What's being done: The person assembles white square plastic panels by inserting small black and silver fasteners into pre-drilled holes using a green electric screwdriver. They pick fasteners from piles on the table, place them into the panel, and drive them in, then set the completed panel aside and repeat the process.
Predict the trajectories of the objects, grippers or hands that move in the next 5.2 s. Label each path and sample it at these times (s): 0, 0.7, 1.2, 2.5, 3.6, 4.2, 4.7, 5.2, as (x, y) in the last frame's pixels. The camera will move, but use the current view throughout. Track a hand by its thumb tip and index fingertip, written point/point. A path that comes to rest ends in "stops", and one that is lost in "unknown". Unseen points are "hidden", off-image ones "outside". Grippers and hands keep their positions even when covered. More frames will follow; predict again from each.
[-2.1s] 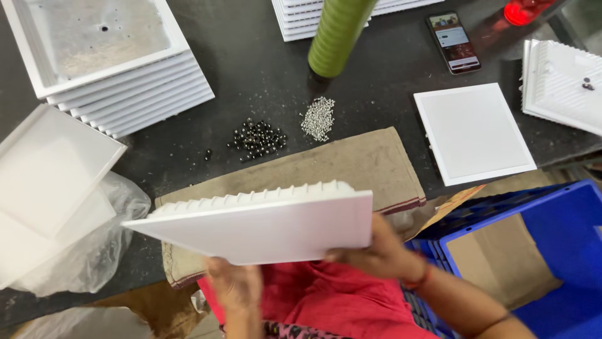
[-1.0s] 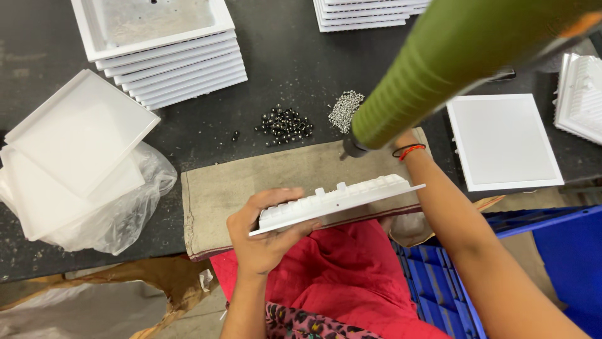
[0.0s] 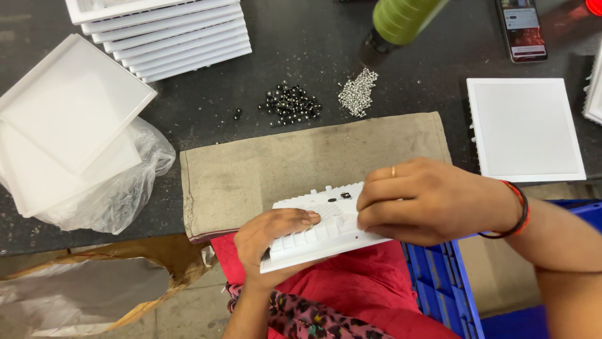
white square ribbed panel: (329, 226) (327, 218) (345, 215) (333, 205) (382, 249) (501, 169) (504, 135) (501, 125)
green electric screwdriver: (403, 21) (403, 21) (475, 82) (451, 192) (338, 47) stops
small silver screw: hidden (352, 227) (353, 223) (347, 211) hidden hidden hidden hidden
left hand: (324, 250)/(304, 224) (321, 238)/(304, 214) (317, 235)/(301, 211) (320, 224)/(297, 199) (388, 308)/(395, 302) unknown
right hand: (378, 232)/(372, 221) (383, 232)/(359, 228) (426, 135)/(425, 118) (491, 199)/(505, 193) (432, 295)/(408, 262) (508, 209)/(510, 191) (494, 190)/(506, 163) outside

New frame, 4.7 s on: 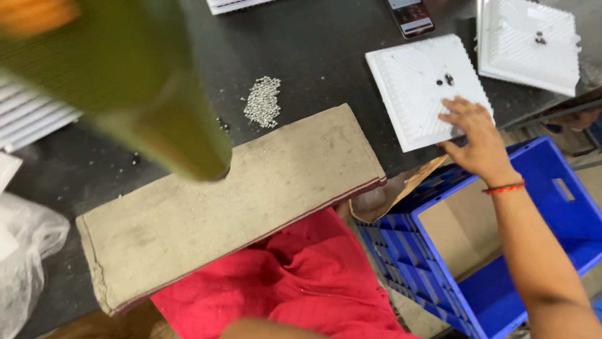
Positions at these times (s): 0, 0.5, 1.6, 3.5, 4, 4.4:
left hand: outside (377, 192)/(366, 166) (414, 142)/(387, 119) (277, 238)/(272, 236) (224, 260)/(221, 263) (203, 241)/(209, 225)
right hand: (437, 146)/(438, 117) (565, 73)/(553, 92) (581, 47)/(591, 55) (227, 260)/(236, 257) (230, 257)/(236, 253) (309, 251)/(300, 246)

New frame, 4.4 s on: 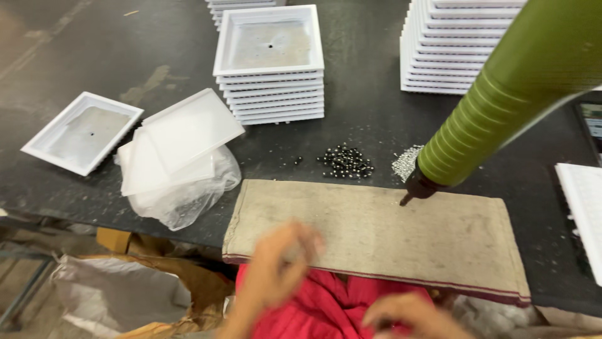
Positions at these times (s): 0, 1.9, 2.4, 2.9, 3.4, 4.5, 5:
green electric screwdriver: (503, 94) (442, 98) (478, 155) (462, 161) (456, 166) (430, 175) (458, 184)
white square ribbed panel: (270, 41) (344, 237) stops
small black fastener clip: (298, 161) (298, 161) (298, 161) (298, 161) (290, 152) (292, 147) (308, 166)
left hand: (300, 254)/(314, 244) (349, 302)/(344, 246) (304, 176)/(310, 164) (298, 164)/(294, 155) (296, 156)/(293, 152) (298, 151)/(298, 145) unknown
right hand: (383, 337)/(375, 325) (460, 43)/(471, 34) (399, 168)/(416, 148) (383, 173)/(400, 160) (378, 175)/(396, 164) (375, 171)/(395, 155) unknown

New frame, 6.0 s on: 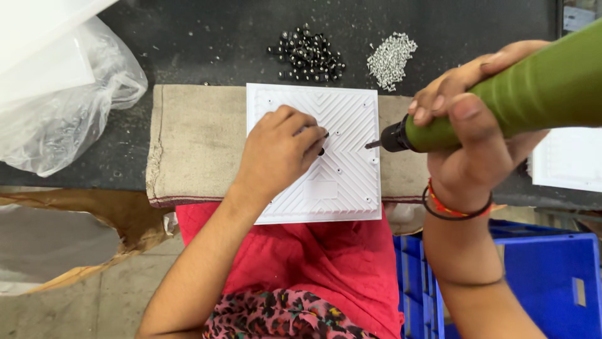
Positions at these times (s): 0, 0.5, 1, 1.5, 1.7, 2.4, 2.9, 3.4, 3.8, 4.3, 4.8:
green electric screwdriver: (508, 99) (483, 65) (472, 65) (472, 64) (466, 65) (459, 66) (466, 38) (560, 13) outside stops
white square ribbed panel: (316, 153) (315, 152) (314, 150) (314, 150) (314, 150) (314, 150) (315, 150) (324, 152) (303, 198) (318, 149) (318, 149)
small black fastener clip: (325, 136) (324, 136) (323, 135) (320, 134) (320, 134) (320, 134) (320, 134) (321, 118) hidden hidden hidden
left hand: (320, 142)/(322, 132) (314, 142)/(316, 136) (314, 142)/(318, 138) (304, 139)/(311, 124) (290, 131)/(301, 114) (287, 128)/(297, 104) (310, 178)/(305, 134) (291, 163)/(308, 133) (285, 130)/(233, 111) (282, 57)/(271, 49) (129, 88)/(118, 77)
right hand: (464, 96)/(490, 77) (401, 75)/(423, 60) (386, 74)/(410, 62) (394, 71)/(419, 52) (392, 69)/(415, 54) (387, 70)/(410, 55) (395, 55)/(418, 35) (580, 47)/(601, 19) (475, 120)/(471, 119) (424, 126)/(425, 126) (429, 122)/(430, 124)

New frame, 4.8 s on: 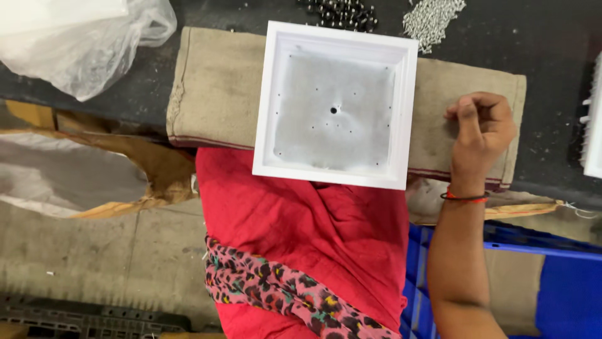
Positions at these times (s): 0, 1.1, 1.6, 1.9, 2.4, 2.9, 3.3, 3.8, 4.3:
white square ribbed panel: (335, 106) (335, 106) (335, 106) (335, 106) (335, 106) (343, 116) (336, 120) (322, 157) (376, 163)
translucent white square sheet: hidden hidden outside outside (310, 103) (346, 104) (314, 88) (315, 146) hidden
right hand: (467, 98)/(467, 101) (465, 102)/(464, 107) (455, 103)/(457, 105) (462, 105)/(461, 106) (393, 136)/(411, 91) (409, 124)/(425, 91) (370, 133)/(385, 101) (378, 187)/(398, 153) (432, 174)/(432, 136)

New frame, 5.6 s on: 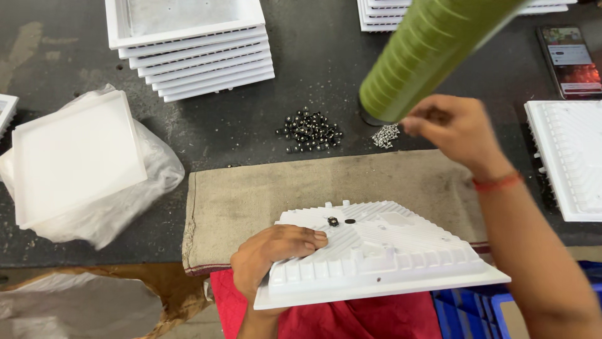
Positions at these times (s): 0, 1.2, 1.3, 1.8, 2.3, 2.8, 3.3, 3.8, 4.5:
green electric screwdriver: (428, 52) (428, 52) (428, 52) (564, 150) (553, 182) (547, 194) (555, 164) (553, 12) (553, 12)
white square ribbed panel: (372, 256) (350, 226) (371, 222) (384, 219) (374, 216) (367, 216) (374, 213) (311, 231) (363, 248)
small black fastener clip: (333, 221) (330, 204) (331, 203) (331, 203) hidden hidden hidden hidden hidden
left hand: (315, 259)/(306, 246) (341, 242)/(310, 211) (342, 241)/(310, 210) (346, 237)/(315, 206) (347, 235)/(316, 205) (349, 236)/(317, 205) (346, 234)/(317, 204) (224, 271)/(225, 223) (340, 283)/(329, 241)
right hand: (409, 123)/(406, 116) (414, 242)/(379, 233) (442, 205)/(418, 181) outside outside outside (589, 147)/(586, 71) (486, 227)/(489, 184) (431, 278)/(423, 237)

